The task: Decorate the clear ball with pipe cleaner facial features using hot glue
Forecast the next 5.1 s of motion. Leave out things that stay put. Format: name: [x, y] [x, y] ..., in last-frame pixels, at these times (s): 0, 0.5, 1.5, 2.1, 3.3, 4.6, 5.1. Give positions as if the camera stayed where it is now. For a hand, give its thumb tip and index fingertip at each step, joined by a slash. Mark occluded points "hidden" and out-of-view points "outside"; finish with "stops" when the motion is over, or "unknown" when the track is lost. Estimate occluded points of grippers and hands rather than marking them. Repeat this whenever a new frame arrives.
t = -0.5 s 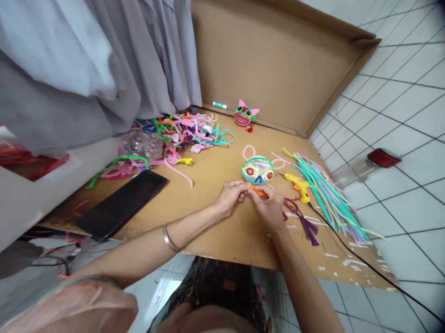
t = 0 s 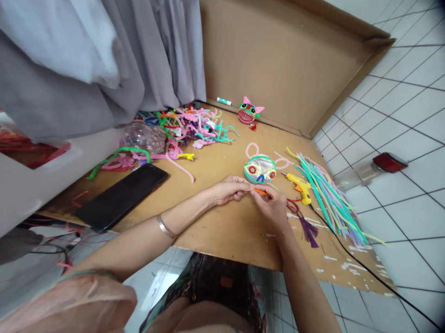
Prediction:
orange pipe cleaner: [259, 191] [253, 185] [260, 188] [255, 186] [260, 188] [260, 189] [255, 186]

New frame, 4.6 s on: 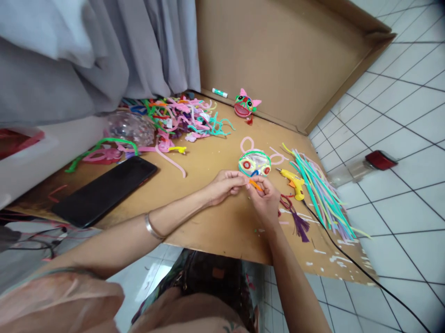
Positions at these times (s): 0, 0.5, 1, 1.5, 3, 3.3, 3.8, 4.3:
orange pipe cleaner: [254, 184] [249, 181] [249, 185] [249, 173] [249, 183] [251, 183] [246, 177] [242, 182]
left hand: [251, 181]/[246, 186] [249, 181]/[244, 184] [247, 182]/[242, 184] [246, 171]/[241, 176] [248, 176]/[238, 186] [250, 180]/[244, 186] [245, 176]/[242, 180] [244, 177]/[241, 180]
right hand: [247, 185]/[248, 182] [249, 186]/[246, 184] [241, 186]/[243, 185] [242, 175]/[241, 175] [243, 182]/[243, 187] [245, 183]/[242, 183] [250, 181]/[245, 181] [238, 184]/[240, 188]

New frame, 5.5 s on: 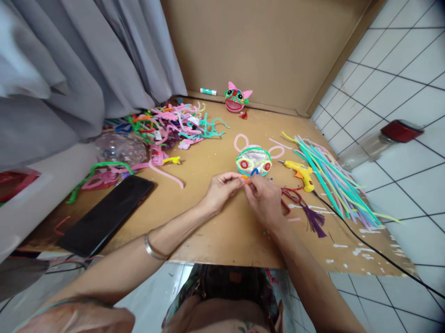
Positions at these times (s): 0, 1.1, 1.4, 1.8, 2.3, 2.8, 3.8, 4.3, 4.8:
orange pipe cleaner: [245, 179] [247, 182] [250, 186] [247, 185] [245, 183] [245, 183] [246, 185] [250, 188] [249, 179]

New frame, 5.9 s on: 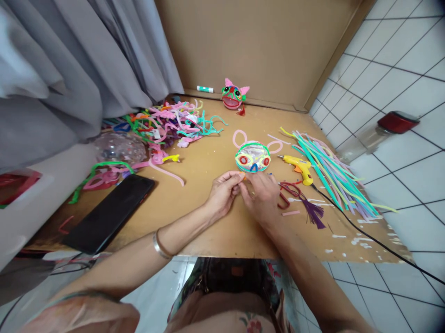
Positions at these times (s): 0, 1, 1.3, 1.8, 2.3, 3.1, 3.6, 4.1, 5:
yellow hot glue gun: [301, 166] [301, 166] [301, 166] [301, 166] [301, 166] [305, 159] [284, 158] [279, 160] [279, 160]
right hand: [242, 182]/[242, 182] [248, 180]/[246, 184] [249, 181]/[244, 179] [252, 178]/[245, 180] [261, 176]/[256, 179] [302, 163]/[309, 167] [278, 168]/[290, 162] [275, 170]/[287, 164] [276, 170]/[288, 166]

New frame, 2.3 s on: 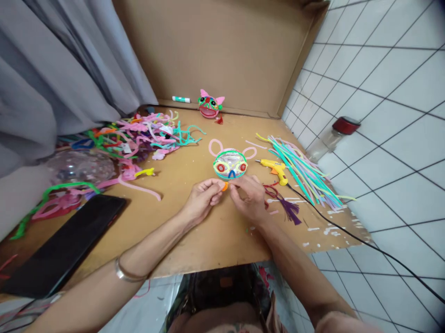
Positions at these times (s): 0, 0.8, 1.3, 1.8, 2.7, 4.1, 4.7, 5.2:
orange pipe cleaner: [225, 186] [222, 181] [217, 178] [219, 180] stops
yellow hot glue gun: [276, 168] [279, 161] [257, 162] [252, 164] [252, 164] [252, 164] [252, 164] [284, 156]
left hand: [225, 184]/[222, 189] [224, 180]/[219, 185] [220, 178]/[215, 182] [221, 177]/[217, 183] stops
right hand: [236, 182]/[232, 185] [277, 165]/[284, 168] [253, 172]/[263, 165] [250, 174]/[261, 168] [251, 174]/[261, 169] [253, 174]/[263, 170] [253, 175]/[263, 170] [276, 162]/[286, 164]

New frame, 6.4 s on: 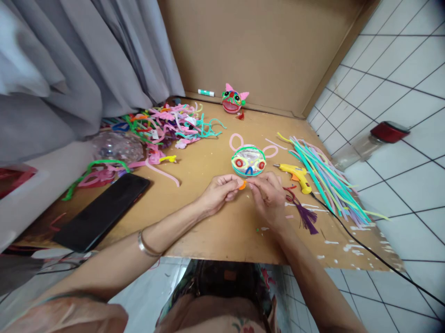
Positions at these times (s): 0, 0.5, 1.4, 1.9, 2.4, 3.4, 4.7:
right hand: [252, 184]/[244, 183] [251, 185]/[244, 187] [241, 189]/[245, 187] [243, 188]/[246, 189] [245, 187]/[246, 189] [246, 189]/[244, 192] [248, 189]/[245, 193]

